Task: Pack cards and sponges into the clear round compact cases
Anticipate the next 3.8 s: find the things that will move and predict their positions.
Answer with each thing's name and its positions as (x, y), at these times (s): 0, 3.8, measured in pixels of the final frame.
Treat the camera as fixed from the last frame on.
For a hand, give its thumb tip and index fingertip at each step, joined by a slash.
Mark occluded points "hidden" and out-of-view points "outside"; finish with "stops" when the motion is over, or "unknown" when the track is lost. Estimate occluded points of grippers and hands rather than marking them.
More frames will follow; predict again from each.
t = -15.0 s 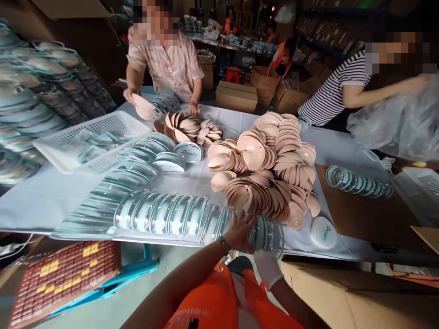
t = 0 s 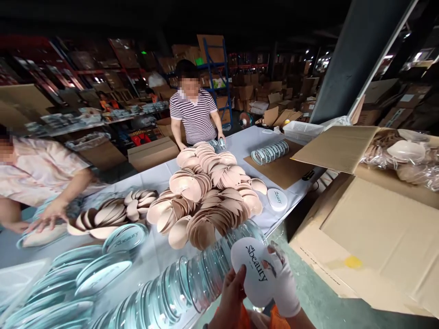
stack of white round printed cards: (252, 271) (227, 274)
left hand: (245, 265)/(251, 266) (234, 271)/(232, 269)
right hand: (266, 261)/(265, 249) (250, 241)/(248, 238)

